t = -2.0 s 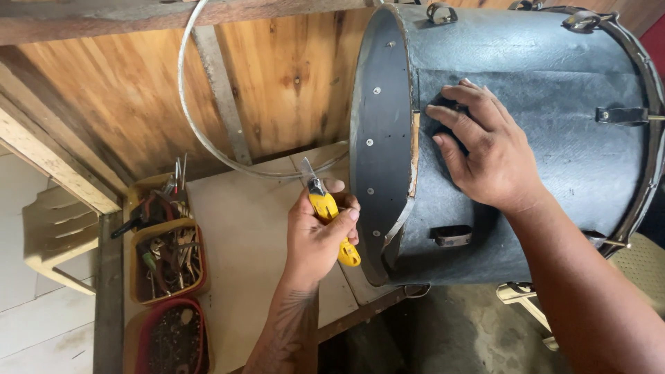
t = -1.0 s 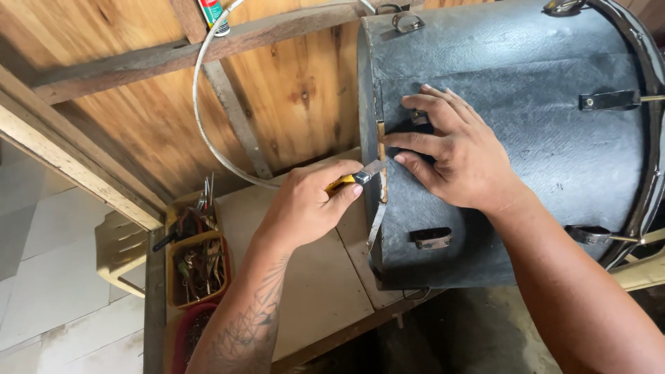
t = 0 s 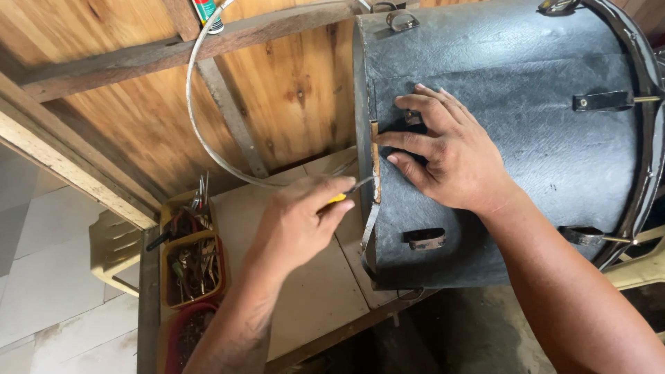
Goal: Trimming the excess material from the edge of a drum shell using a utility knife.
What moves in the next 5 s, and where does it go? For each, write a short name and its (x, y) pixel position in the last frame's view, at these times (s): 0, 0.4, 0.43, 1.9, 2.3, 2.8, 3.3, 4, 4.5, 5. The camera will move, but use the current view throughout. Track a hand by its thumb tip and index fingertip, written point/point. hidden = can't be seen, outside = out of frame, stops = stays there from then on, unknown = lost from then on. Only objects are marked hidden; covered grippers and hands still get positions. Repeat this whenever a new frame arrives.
yellow utility knife: (335, 197) (319, 211) (319, 211) (324, 219) (324, 219) (327, 223) (320, 176) (347, 221) (349, 301) (366, 312)
left hand: (350, 206)/(351, 184) (351, 212)/(355, 196) (350, 212)/(356, 196) (353, 214)/(361, 202) (350, 210)/(364, 196) (351, 214)/(362, 195) (331, 165)/(322, 146) (364, 206)/(358, 213) (387, 297)/(369, 308) (400, 308)/(384, 314)
right hand: (391, 158)/(378, 139) (390, 195)/(379, 140) (390, 196)/(379, 140) (397, 198)/(385, 141) (397, 199)/(384, 140) (397, 198)/(382, 139) (395, 198)/(385, 139) (397, 196)/(384, 140) (401, 202)/(385, 174) (428, 222)/(409, 195)

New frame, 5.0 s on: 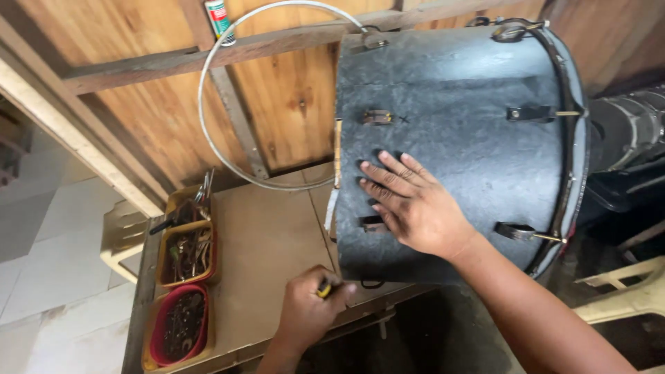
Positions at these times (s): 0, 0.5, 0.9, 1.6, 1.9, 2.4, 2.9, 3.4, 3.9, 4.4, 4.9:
yellow utility knife: (324, 290) (319, 215) (324, 218) (306, 284) (284, 312) (265, 294) (230, 260) stops
thin gray strip of drum wrap: (330, 210) (336, 195) (339, 196) (336, 215) stops
left hand: (353, 287)/(339, 292) (342, 198)/(332, 193) (343, 206)/(332, 210) (317, 261)/(313, 273) (288, 300)/(279, 300) (194, 259)/(232, 227) (380, 276)/(363, 272) (382, 291)/(374, 289) (383, 320)/(368, 332) (288, 269)/(326, 248) (259, 316)/(264, 248)
right hand: (375, 207)/(360, 182) (380, 242)/(377, 212) (380, 241)/(381, 216) (387, 239)/(386, 221) (391, 241)/(388, 222) (364, 270)/(360, 257) (385, 233)/(383, 225) (392, 233)/(396, 237) (389, 236)/(397, 240) (387, 271)/(380, 255) (324, 278)/(317, 246)

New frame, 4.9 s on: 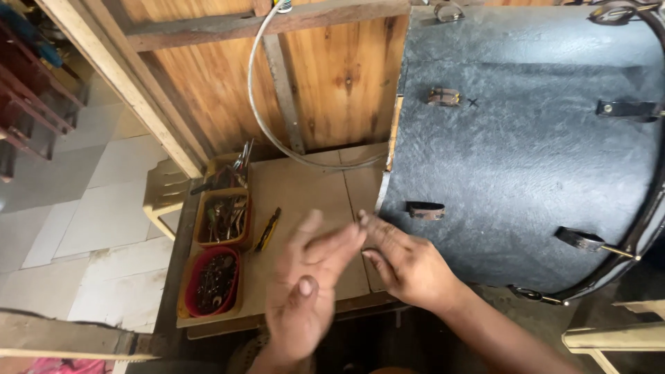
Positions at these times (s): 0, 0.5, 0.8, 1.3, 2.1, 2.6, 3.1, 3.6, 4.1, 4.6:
yellow utility knife: (268, 230) (268, 230) (268, 230) (268, 230) (264, 226) (267, 231) (312, 235) (378, 214) (378, 208) (380, 214)
thin gray strip of drum wrap: (382, 193) (382, 193) (382, 193) (382, 193) (382, 193) (382, 193) (391, 154) (389, 153) (383, 159) (384, 160)
left hand: (313, 280)/(318, 215) (298, 213)/(287, 230) (290, 214)/(295, 205) (347, 265)/(376, 239) (275, 240)/(268, 222) (274, 240)/(271, 231) (314, 245)/(311, 238) (382, 256)/(375, 213) (381, 253)/(376, 207) (391, 257)/(385, 215)
right hand: (366, 255)/(363, 222) (459, 242)/(449, 221) (501, 257)/(490, 268) (397, 272)/(354, 256) (450, 209)/(470, 243) (400, 200)/(384, 172) (376, 149)/(383, 148) (370, 142)/(383, 138) stops

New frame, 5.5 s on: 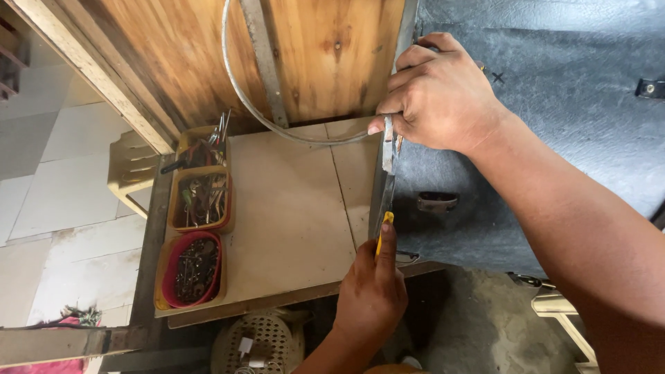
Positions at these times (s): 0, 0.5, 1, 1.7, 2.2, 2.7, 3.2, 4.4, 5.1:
yellow utility knife: (384, 228) (382, 238) (380, 246) (379, 236) (387, 207) (386, 216) (382, 230) (339, 139) (273, 186)
thin gray strip of drum wrap: (388, 145) (389, 144) (387, 144) (373, 138) (364, 143) (362, 140) (361, 140) (371, 142) (339, 171)
left hand: (389, 267)/(387, 228) (387, 279)/(385, 240) (385, 284)/(383, 246) (378, 273)/(373, 238) (384, 248)/(382, 207) (388, 260)/(384, 216) (385, 270)/(379, 232) (383, 144)/(373, 145) (309, 193)/(306, 196)
right hand: (371, 119)/(384, 114) (369, 123)/(385, 115) (368, 121)/(388, 116) (360, 132)/(375, 133) (363, 124)/(365, 137) (359, 122)/(358, 136) (354, 129)/(367, 135) (407, 115)/(405, 80) (405, 153)/(410, 85)

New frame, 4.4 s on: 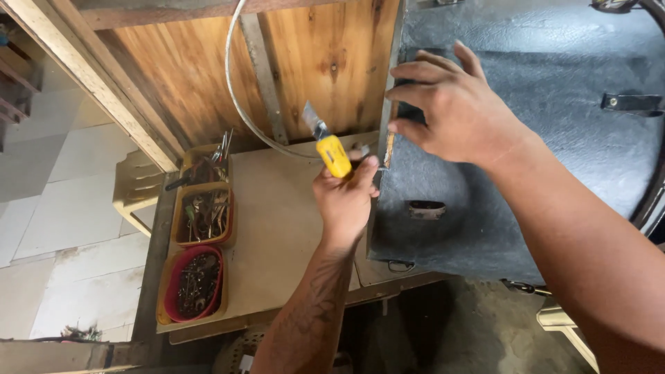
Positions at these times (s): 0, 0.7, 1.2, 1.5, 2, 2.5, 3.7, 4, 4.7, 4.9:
yellow utility knife: (332, 154) (272, 198) (257, 179) (360, 225) (376, 214) (378, 217) (374, 239) (373, 246) (352, 172) (350, 171)
thin gray strip of drum wrap: (364, 156) (335, 184) (369, 168) (370, 168) (356, 159) (344, 151) (342, 166) (345, 164) (378, 167) (370, 199)
left hand: (373, 157)/(365, 158) (306, 204)/(303, 207) (284, 179)/(262, 175) (360, 253)/(347, 216) (374, 244)/(370, 210) (380, 259)/(379, 213) (380, 277)/(376, 237) (378, 282)/(374, 247) (368, 177)/(357, 132) (372, 175)/(370, 173)
right hand: (394, 130)/(391, 100) (393, 165)/(395, 103) (364, 178)/(362, 173) (363, 162)/(372, 168) (367, 169)/(373, 167) (370, 166)/(365, 160) (369, 159)/(361, 156) (367, 161)/(358, 153) (406, 119)/(407, 93) (416, 122)/(418, 102)

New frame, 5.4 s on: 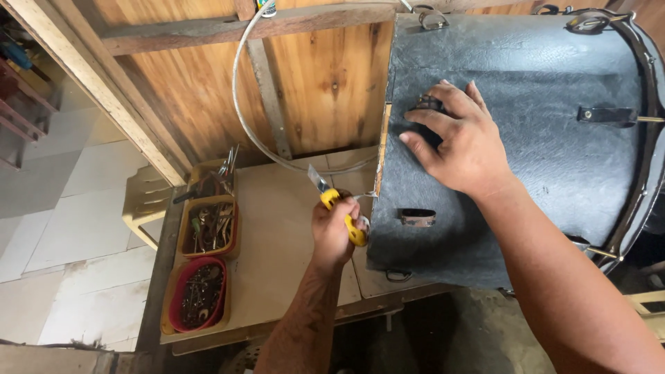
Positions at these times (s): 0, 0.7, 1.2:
yellow utility knife: (339, 211) (355, 253) (338, 272)
thin gray strip of drum wrap: (359, 208) (369, 232) (357, 245)
left hand: (354, 198)/(352, 205) (365, 247)/(356, 251) (350, 264)/(343, 273)
right hand: (404, 134)/(408, 120) (390, 161)/(413, 117) (390, 165)/(412, 113)

